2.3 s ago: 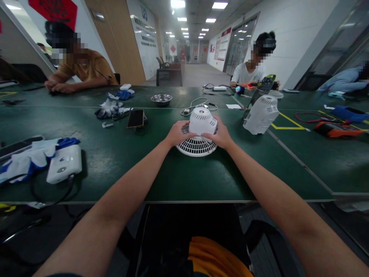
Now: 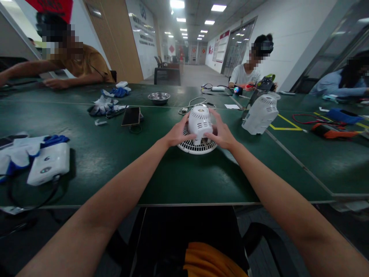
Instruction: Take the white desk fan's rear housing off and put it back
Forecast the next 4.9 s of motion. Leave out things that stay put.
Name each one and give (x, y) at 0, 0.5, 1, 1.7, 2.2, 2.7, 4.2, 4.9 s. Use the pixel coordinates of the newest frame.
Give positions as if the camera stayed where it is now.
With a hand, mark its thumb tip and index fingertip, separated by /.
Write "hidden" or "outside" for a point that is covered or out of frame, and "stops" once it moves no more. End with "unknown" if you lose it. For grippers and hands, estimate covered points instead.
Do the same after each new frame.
white round fan grille with motor: (197, 142) (196, 143) (196, 143) (195, 136) (203, 118) (196, 124) (194, 123) (194, 123)
white vented rear housing: (199, 123) (200, 125) (199, 125) (204, 120) (211, 120) (214, 123) (235, 124) (250, 124)
stack of white fan housings: (261, 115) (261, 115) (261, 115) (261, 115) (261, 115) (261, 115) (265, 97) (264, 107)
left hand: (198, 136)/(195, 112) (199, 140)/(197, 108) (198, 142)/(197, 110) (178, 119)/(178, 124) (185, 118)/(184, 115) (186, 122)/(185, 122) (183, 121)/(181, 121) (183, 121)/(181, 121)
right hand: (204, 134)/(210, 110) (204, 137)/(206, 112) (204, 138)/(206, 112) (205, 136)/(212, 111) (218, 116)/(210, 117) (219, 118)/(216, 115) (252, 112)/(274, 105) (254, 117)/(274, 111)

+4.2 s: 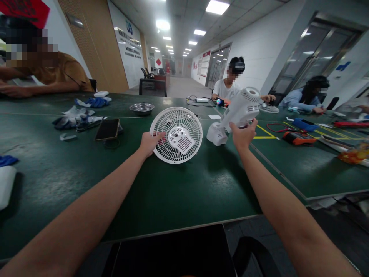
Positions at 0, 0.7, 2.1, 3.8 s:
white vented rear housing: (217, 135) (231, 134) hidden hidden
stack of white fan housings: (241, 110) (241, 119) (240, 127) (240, 127)
left hand: (165, 134)/(164, 133) (165, 133)/(164, 133) (165, 133)/(163, 133) (302, 262)/(282, 249)
right hand: (231, 123)/(249, 117) (234, 127)/(250, 122) (206, 136)/(214, 128) (214, 132)/(209, 139)

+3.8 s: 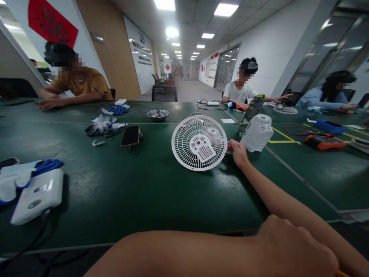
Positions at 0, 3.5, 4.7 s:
left hand: outside/(316, 267) (179, 141)/(179, 147) (174, 134)/(175, 141)

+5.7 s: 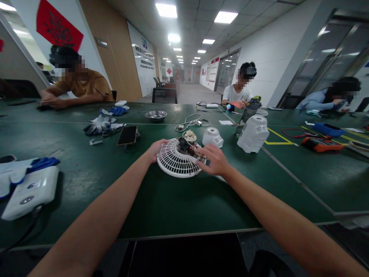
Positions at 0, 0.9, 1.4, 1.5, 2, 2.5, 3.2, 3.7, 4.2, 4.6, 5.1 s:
white round fan grille with motor: (181, 158) (186, 159) (186, 159) (186, 159) (186, 163) (185, 164) (185, 163) (186, 164) (185, 163) (185, 164) (191, 160)
white vented rear housing: (213, 138) (212, 131) (192, 141) (193, 140) (193, 141) stops
left hand: (170, 142)/(173, 142) (171, 141)/(172, 142) (173, 141)/(175, 139) (176, 141)/(178, 137) (186, 154)/(185, 143) (185, 156)/(184, 145) (187, 156)/(186, 144) (188, 155)/(186, 144) (188, 152)/(184, 144) (188, 154)/(185, 143) (189, 156)/(187, 132)
right hand: (197, 161)/(195, 151) (221, 131)/(214, 133) (196, 152)/(203, 132) (197, 152)/(203, 132) (199, 155)/(202, 133) (199, 156)/(201, 134) (198, 155)/(200, 134) (198, 154)/(199, 133) (195, 154)/(199, 133) (196, 155)/(198, 133) (201, 149)/(203, 132)

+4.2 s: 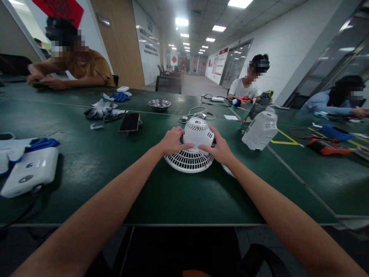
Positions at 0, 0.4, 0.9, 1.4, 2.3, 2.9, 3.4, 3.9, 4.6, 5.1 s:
white round fan grille with motor: (189, 155) (189, 156) (196, 153) (195, 154) (196, 152) (193, 147) stops
left hand: (193, 144)/(189, 136) (192, 146)/(189, 135) (194, 148)/(193, 123) (196, 153)/(196, 120) (196, 152)/(195, 121) (175, 131)/(174, 134) (173, 133)/(173, 136) (173, 133)/(173, 136) (173, 133)/(173, 135) (175, 141)/(176, 133)
right hand: (201, 147)/(206, 125) (201, 147)/(205, 125) (207, 142)/(210, 124) (206, 152)/(207, 124) (209, 152)/(209, 124) (223, 138)/(219, 136) (225, 138)/(222, 136) unknown

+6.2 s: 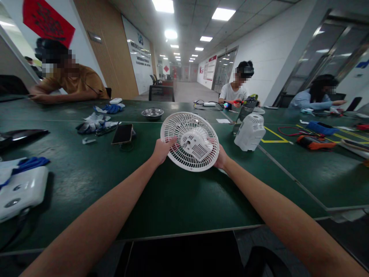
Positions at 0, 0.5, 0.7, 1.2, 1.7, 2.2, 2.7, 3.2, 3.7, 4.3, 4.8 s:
white vented rear housing: (199, 143) (206, 142) (222, 133) (224, 139) (224, 139) (223, 141) (239, 140) (238, 142) (239, 143) hidden hidden
stack of white fan housings: (250, 132) (250, 132) (250, 132) (252, 131) (252, 129) (231, 126) (251, 125) (249, 127) (251, 128) (244, 136) (244, 136)
white vented rear housing: hidden hidden hidden hidden hidden hidden hidden hidden (257, 118) (241, 115) (218, 139)
right hand: (208, 137)/(202, 143) (208, 139)/(212, 133) (216, 141)/(225, 127) (241, 134)/(253, 122) (242, 139)/(259, 135) (224, 134)/(238, 130) (243, 132)/(260, 128) (247, 129)/(264, 124) (250, 129)/(267, 121) (238, 130)/(256, 117) (215, 147)/(222, 142)

